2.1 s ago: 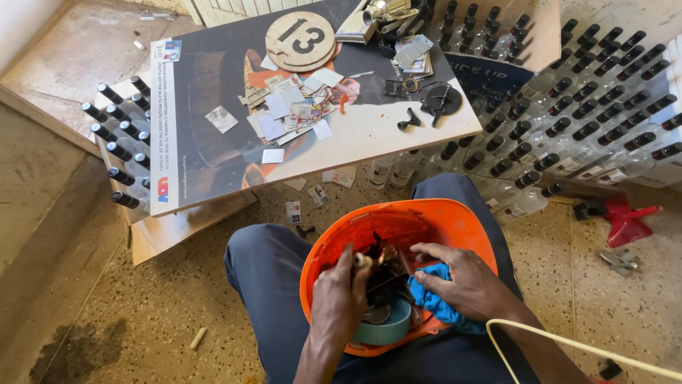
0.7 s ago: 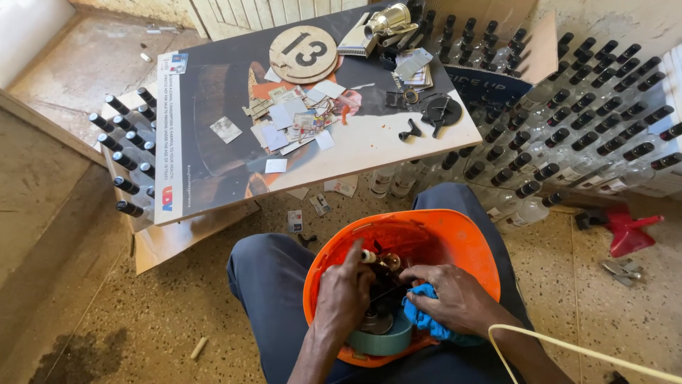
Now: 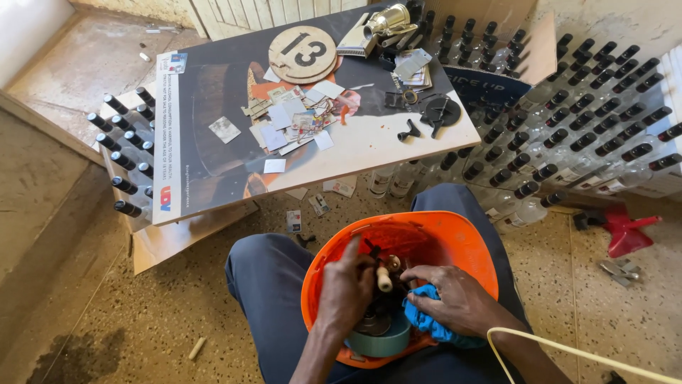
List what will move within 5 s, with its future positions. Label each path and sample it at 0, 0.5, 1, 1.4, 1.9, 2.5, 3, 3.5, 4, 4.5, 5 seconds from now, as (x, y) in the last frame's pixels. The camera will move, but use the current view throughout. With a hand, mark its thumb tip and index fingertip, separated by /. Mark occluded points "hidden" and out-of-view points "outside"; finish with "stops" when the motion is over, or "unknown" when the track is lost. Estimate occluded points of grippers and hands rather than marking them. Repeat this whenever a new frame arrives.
blue cloth: (432, 317) (429, 303) (426, 302) (410, 282) (407, 283) (412, 268) (410, 276) (408, 297) (397, 313) (417, 318) (412, 307)
small black plastic bracket: hidden (388, 265) (386, 262) (375, 265) (374, 267) (383, 273) (380, 272) (380, 269) (375, 276) (369, 279) (373, 262)
left hand: (367, 271)/(364, 239) (361, 266)/(370, 256) (377, 266)/(373, 244) (380, 272)/(378, 255) (384, 277)/(379, 257) (378, 278)/(378, 258) (373, 275)/(377, 252) (383, 279)/(375, 256) (370, 282)/(363, 255) (356, 270)/(358, 248) (368, 274)/(370, 264)
right hand: (415, 301)/(407, 282) (408, 276)/(406, 257) (409, 269)/(405, 264) (407, 249)/(405, 248) (402, 273)/(400, 259) (412, 259)/(410, 245) (406, 268)/(399, 254) (395, 289)/(394, 277) (391, 318)/(390, 305) (403, 293)/(399, 275) (398, 278)/(389, 270)

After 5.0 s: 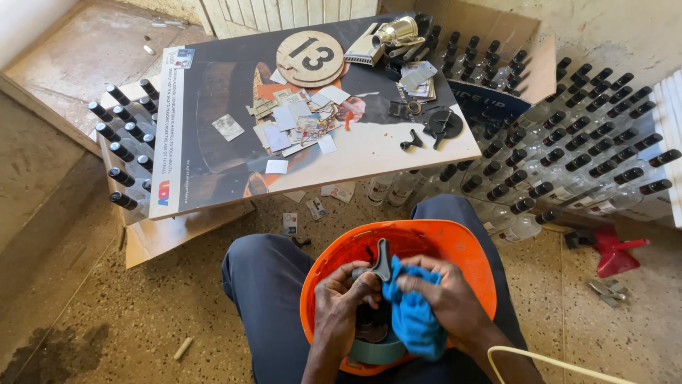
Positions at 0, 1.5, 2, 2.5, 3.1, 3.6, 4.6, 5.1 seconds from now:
blue cloth: (416, 311) (395, 285) (410, 275) (412, 285) (418, 297) (407, 303) (434, 311) (411, 306)
small black plastic bracket: (378, 266) (378, 268) (380, 265) (388, 273) (375, 266) (378, 279) (389, 289) (382, 280)
left hand: (373, 277)/(375, 268) (379, 280)/(390, 285) (376, 278)/(383, 278) (388, 293)/(395, 285) (376, 284)/(373, 252) (373, 277)/(374, 256) (379, 274)/(373, 273) (374, 266)/(371, 273)
right hand: (402, 282)/(394, 274) (388, 280)/(388, 269) (400, 268)/(396, 250) (398, 259)/(395, 255) (404, 268)/(399, 262) (392, 267)/(387, 277) (407, 293)/(394, 282) (396, 290)/(391, 281)

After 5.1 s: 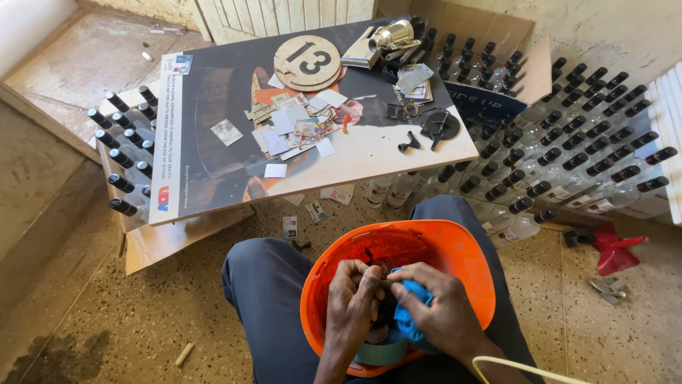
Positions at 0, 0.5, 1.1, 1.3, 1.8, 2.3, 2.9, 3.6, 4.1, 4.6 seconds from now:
blue cloth: (411, 307) (401, 292) (443, 320) (457, 300) (470, 191) (447, 167) (475, 212) stops
small black plastic bracket: (383, 282) (372, 267) (393, 274) (416, 257) (457, 156) (433, 139) (406, 119) stops
black flat metal bar: hidden hidden hidden hidden hidden hidden (365, 260) (421, 260) (410, 274) (410, 274)
left hand: (374, 268)/(371, 275) (383, 267)/(382, 263) (390, 268)/(391, 260) (409, 263)/(408, 246) (385, 315)/(369, 294) (372, 314)/(371, 309) (377, 297)/(376, 286) (391, 279)/(409, 268) (356, 297)/(352, 275) (362, 292)/(339, 262)
right hand: (397, 291)/(391, 282) (391, 291)/(389, 260) (416, 294)/(405, 270) (438, 277)/(429, 263) (464, 166)/(475, 176) (446, 139)/(451, 152) (472, 203)/(472, 206) (467, 206)/(468, 212) (467, 208)/(468, 213) (471, 207)/(471, 207)

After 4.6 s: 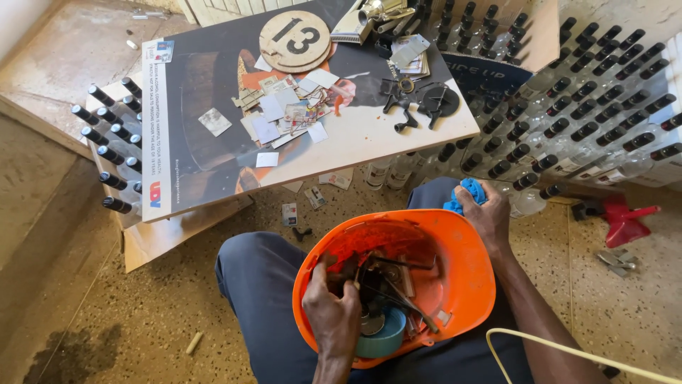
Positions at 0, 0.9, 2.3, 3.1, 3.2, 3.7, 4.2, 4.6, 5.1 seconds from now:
blue cloth: (466, 195) (427, 286) (369, 288) (366, 308) (370, 324) (363, 300) (359, 326) (381, 326) (381, 305)
black round disc with bearing: hidden (379, 269) (352, 289) (342, 284) (338, 286) (347, 280) (351, 281) (338, 284) (350, 283)
left hand: (348, 285)/(325, 255) (346, 274)/(350, 246) (333, 262)/(362, 246) (326, 261)/(352, 245) (324, 262)/(347, 244) (334, 262)/(356, 249) (327, 264)/(352, 246) (314, 259)/(336, 240) (327, 259)/(347, 242)
right hand: (461, 191)/(462, 191) (409, 250)/(400, 247) (364, 281)/(356, 261) (365, 307)/(360, 270) (359, 314)/(356, 273) (367, 339)/(363, 320) (357, 343)/(343, 297) (383, 327)/(376, 315) (378, 314)/(368, 284)

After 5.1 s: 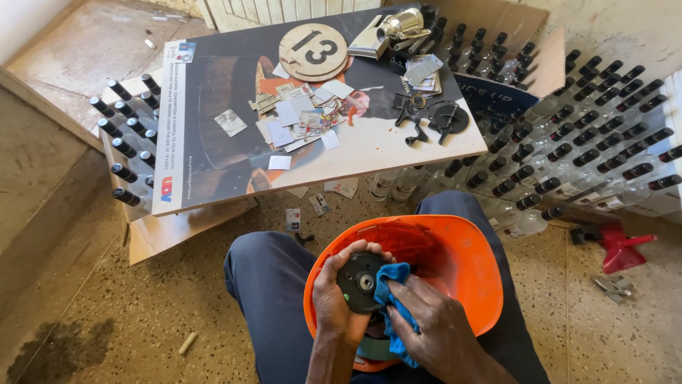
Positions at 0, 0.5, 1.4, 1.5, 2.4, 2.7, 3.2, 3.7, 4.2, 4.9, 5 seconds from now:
blue cloth: (395, 304) (416, 326) (399, 283) (387, 290) (386, 307) (395, 294) (385, 336) (393, 326) (399, 331) (451, 318) (474, 296)
black round disc with bearing: (364, 282) (364, 276) (371, 285) (368, 287) (373, 289) (380, 287) (370, 278) (369, 280) (378, 282) (393, 261) (410, 237)
left hand: (343, 257)/(363, 242) (335, 251)/(351, 239) (350, 255)/(386, 247) (355, 257)/(386, 248) (367, 260)/(395, 256) (375, 263)/(391, 250) (352, 262)/(373, 244) (360, 263)/(377, 246) (371, 266)/(386, 250) (373, 233)/(398, 214) (377, 229)/(397, 212)
right hand: (392, 313)/(383, 283) (399, 320)/(410, 325) (392, 269)/(392, 254) (385, 275)/(379, 250) (377, 292)/(375, 277) (387, 285)/(391, 271) (375, 317)/(369, 303) (384, 297)/(383, 284) (386, 300)/(383, 292) (426, 269)/(429, 286) (446, 243)/(442, 261)

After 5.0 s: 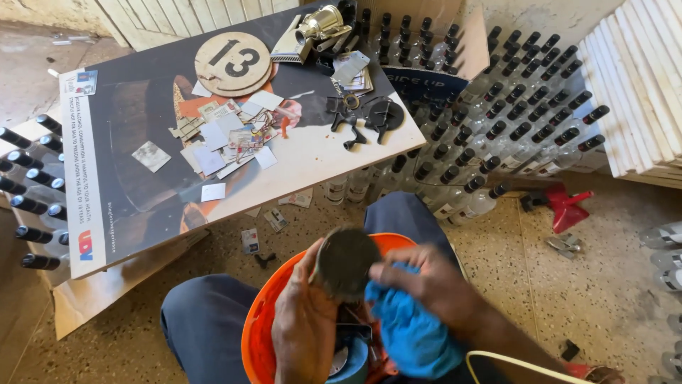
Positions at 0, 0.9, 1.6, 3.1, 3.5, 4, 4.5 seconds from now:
blue cloth: (411, 325) (390, 188) (391, 212) (398, 374) (382, 371) stops
orange hard hat: (339, 315) (339, 315) (352, 317) (351, 322) stops
black round disc with bearing: (347, 263) (355, 125) stops
left hand: (299, 273)/(325, 244) (307, 326)/(308, 301) (303, 341)/(308, 305) (305, 345)/(295, 323) (307, 367)/(311, 349) (295, 373)/(305, 343) (289, 370)/(301, 335)
right hand: (377, 272)/(377, 290) (379, 160)/(383, 166) (390, 194)/(394, 199) (364, 358)/(367, 355) (348, 349)/(356, 346) (338, 357)/(338, 352) (342, 351)/(335, 352)

